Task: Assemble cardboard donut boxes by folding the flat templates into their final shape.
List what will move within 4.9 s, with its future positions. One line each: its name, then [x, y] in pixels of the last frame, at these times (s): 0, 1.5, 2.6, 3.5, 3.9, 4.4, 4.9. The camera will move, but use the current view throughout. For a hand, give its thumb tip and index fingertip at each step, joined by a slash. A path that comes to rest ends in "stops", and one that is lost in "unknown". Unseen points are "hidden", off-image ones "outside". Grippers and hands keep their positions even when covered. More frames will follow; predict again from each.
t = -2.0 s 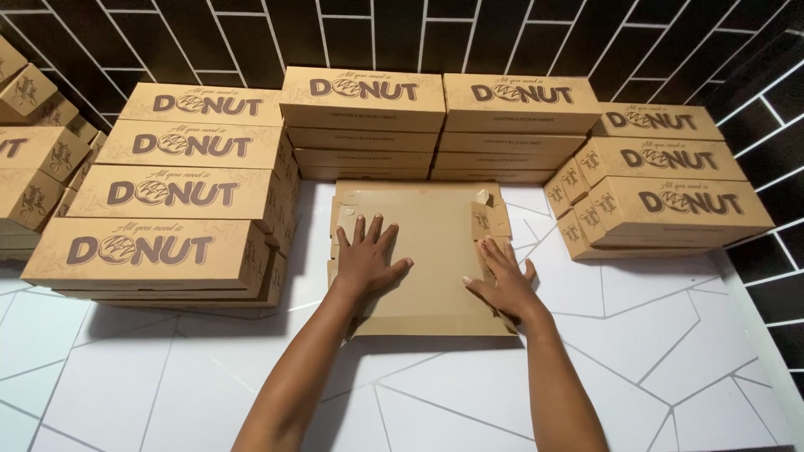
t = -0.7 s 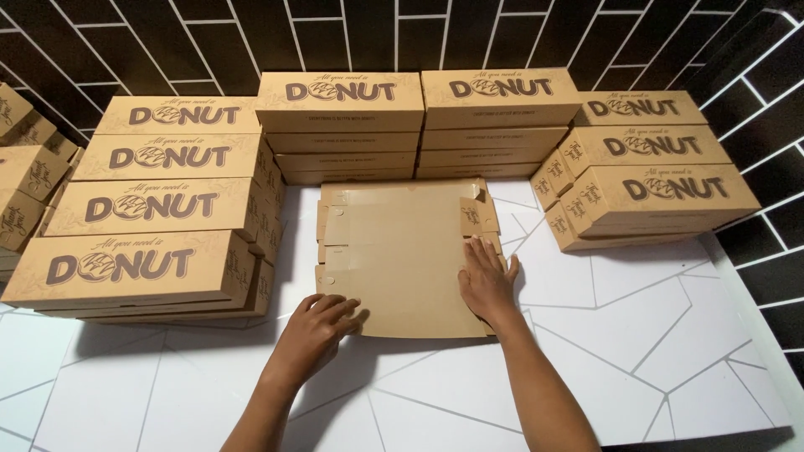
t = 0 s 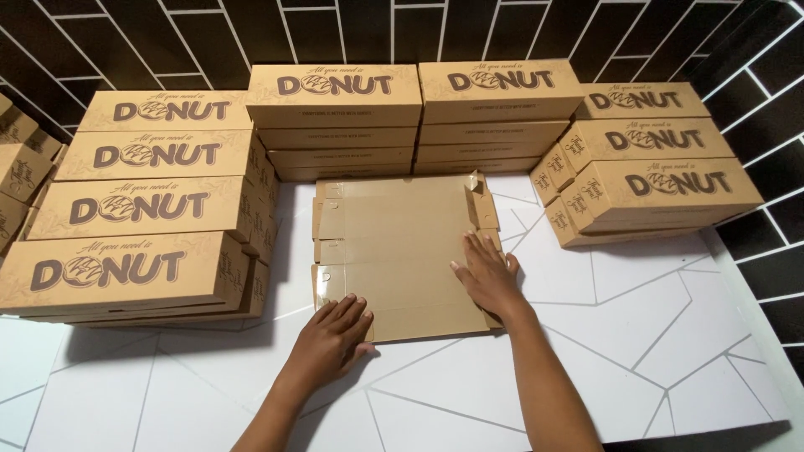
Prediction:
left hand: [376, 346]/[369, 318] [363, 332]/[362, 313] [363, 330]/[360, 301] [364, 330]/[358, 298] [362, 329]/[358, 296] [358, 329]/[361, 312] [361, 325]/[357, 317]

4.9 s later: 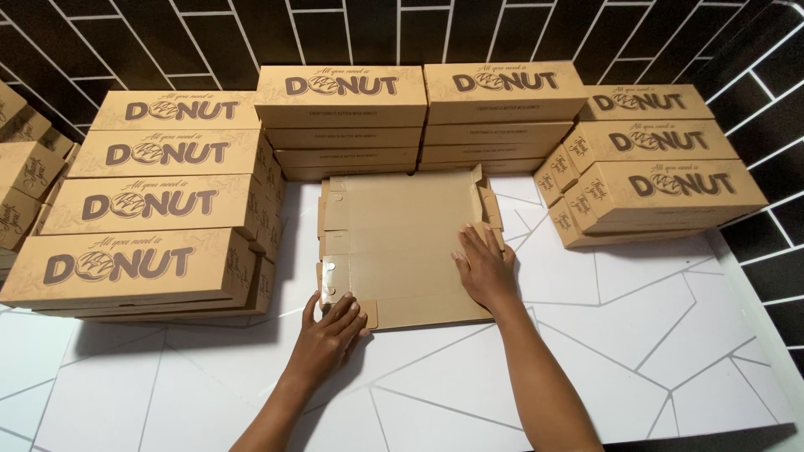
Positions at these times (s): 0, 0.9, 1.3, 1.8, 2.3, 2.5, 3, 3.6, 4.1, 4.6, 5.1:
left hand: [365, 327]/[361, 319] [362, 311]/[321, 280] [364, 311]/[324, 282] [363, 311]/[319, 281] [363, 313]/[352, 277] [368, 312]/[367, 284] [371, 312]/[364, 269] [379, 309]/[368, 265] [379, 312]/[362, 271] [372, 312]/[364, 288] [375, 310]/[364, 289]

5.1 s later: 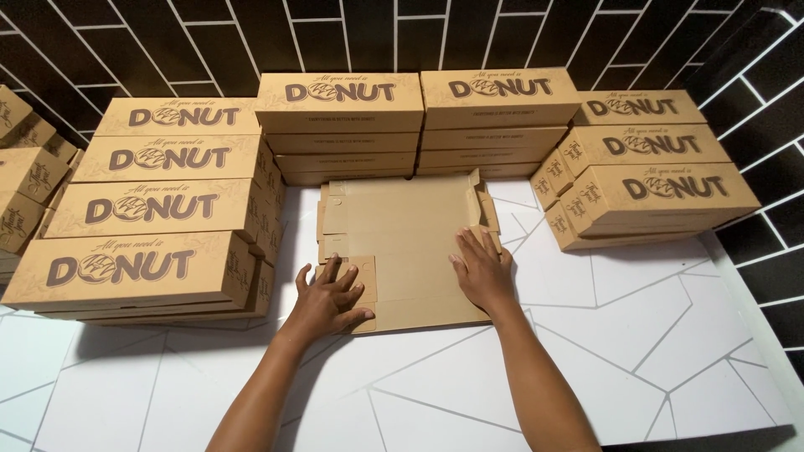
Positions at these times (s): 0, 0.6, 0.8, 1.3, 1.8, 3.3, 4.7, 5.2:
left hand: [374, 313]/[364, 292] [372, 310]/[370, 281] [373, 309]/[374, 290] [372, 313]/[374, 289] [374, 311]/[374, 293] [377, 296]/[374, 277] [374, 286]/[371, 262] [375, 284]/[370, 258]

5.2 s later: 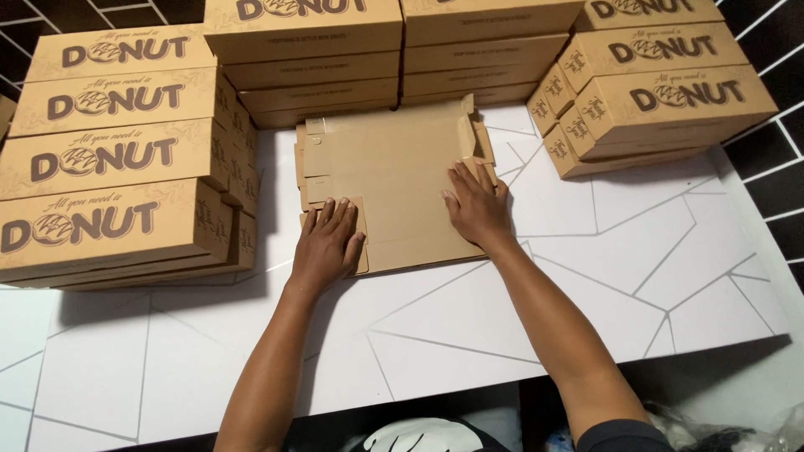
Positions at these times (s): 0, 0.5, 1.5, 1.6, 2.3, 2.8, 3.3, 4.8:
left hand: [361, 234]/[355, 208] [367, 230]/[362, 212] [370, 242]/[369, 226] [371, 240]/[368, 227] [373, 233]/[363, 208] [371, 236]/[362, 211] [367, 230]/[363, 207] [354, 223]/[322, 212]

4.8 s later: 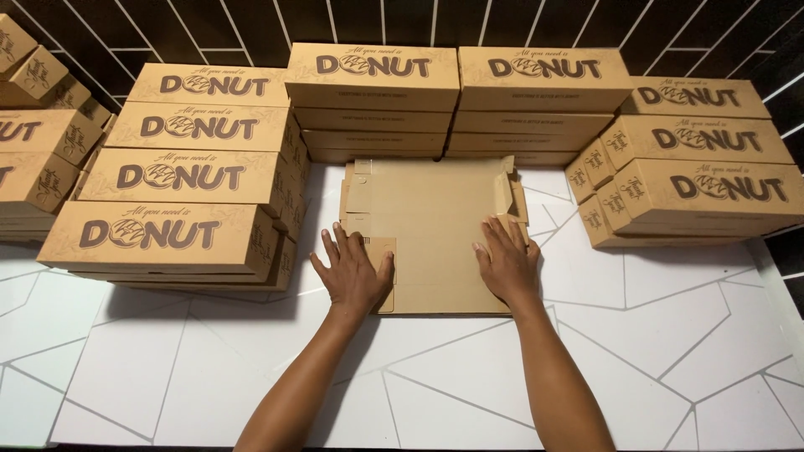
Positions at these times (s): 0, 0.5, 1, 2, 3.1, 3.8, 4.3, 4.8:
left hand: [389, 255]/[360, 241] [391, 253]/[374, 220] [400, 249]/[388, 227] [399, 254]/[381, 229] [395, 255]/[386, 234] [399, 248]/[386, 223] stops

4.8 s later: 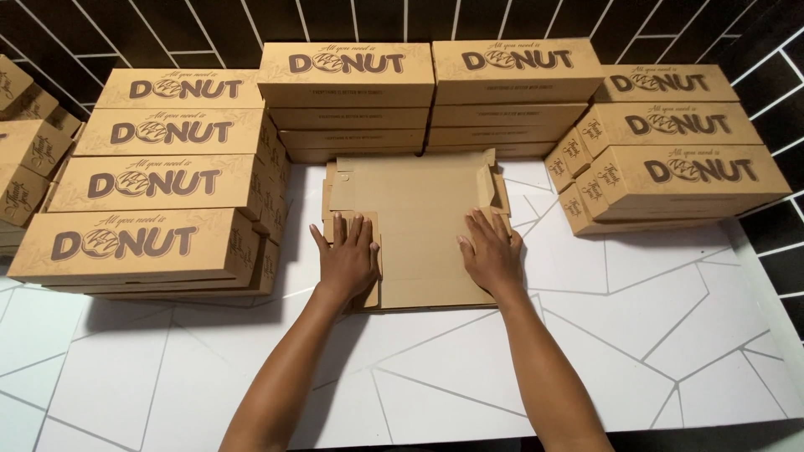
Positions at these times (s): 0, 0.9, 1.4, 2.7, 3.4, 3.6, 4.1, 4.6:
left hand: [375, 242]/[367, 222] [376, 251]/[365, 230] [378, 256]/[366, 234] [375, 244]/[365, 224] [374, 246]/[369, 231] [368, 238]/[361, 227] [364, 225]/[338, 203] [363, 215]/[348, 181]

